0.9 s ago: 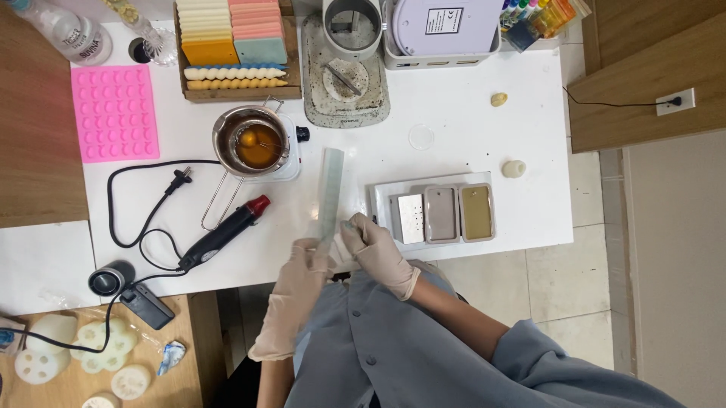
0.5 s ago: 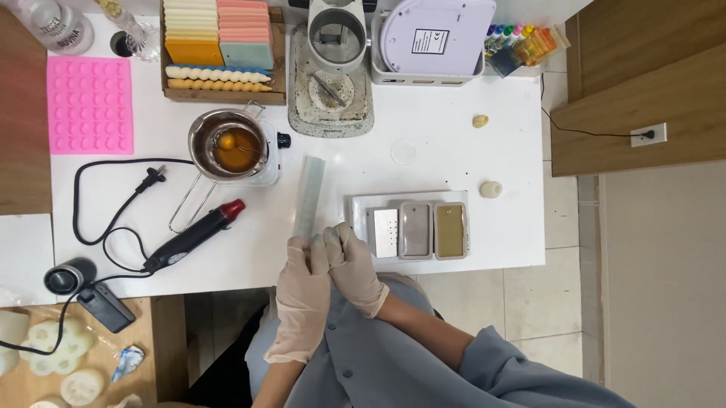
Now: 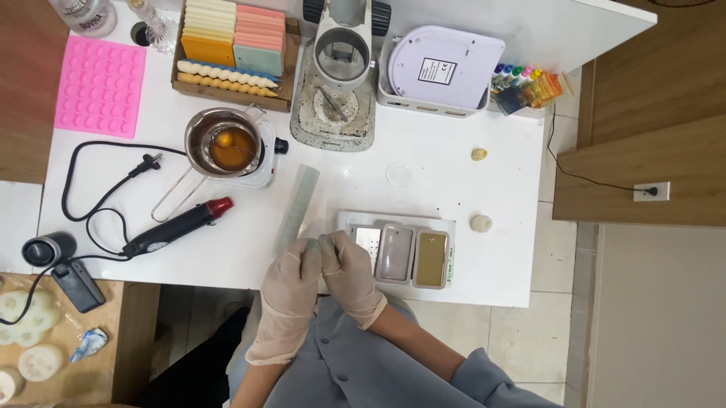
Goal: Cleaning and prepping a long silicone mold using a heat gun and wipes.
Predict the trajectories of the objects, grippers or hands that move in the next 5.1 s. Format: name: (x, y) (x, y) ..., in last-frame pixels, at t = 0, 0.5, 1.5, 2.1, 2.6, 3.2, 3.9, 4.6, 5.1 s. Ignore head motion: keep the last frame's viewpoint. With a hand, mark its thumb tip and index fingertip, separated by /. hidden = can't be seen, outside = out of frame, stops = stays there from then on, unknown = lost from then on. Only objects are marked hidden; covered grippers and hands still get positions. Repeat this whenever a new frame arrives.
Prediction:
long translucent silicone mold: (297, 212) (291, 213) (318, 193) (308, 193) (306, 188) (288, 187) (272, 174) (258, 177) (264, 183)
small white wipe: hidden (272, 242) (273, 223) (284, 194) (282, 197) (268, 213) (197, 182) (247, 196) (257, 201)
left hand: (310, 265)/(316, 245) (267, 237)/(271, 244) (271, 231)/(265, 222) (290, 200)/(284, 199) (287, 198)/(283, 192) (275, 208)/(275, 205) (199, 197)/(188, 165) (254, 191)/(250, 177) (269, 196)/(255, 175)
right hand: (323, 242)/(326, 245) (295, 248)/(295, 237) (312, 193)/(328, 185) (299, 204)/(316, 179) (297, 199)/(313, 180) (276, 196)/(287, 172) (259, 189)/(274, 159) (290, 176)/(286, 149) (268, 106)/(254, 83)

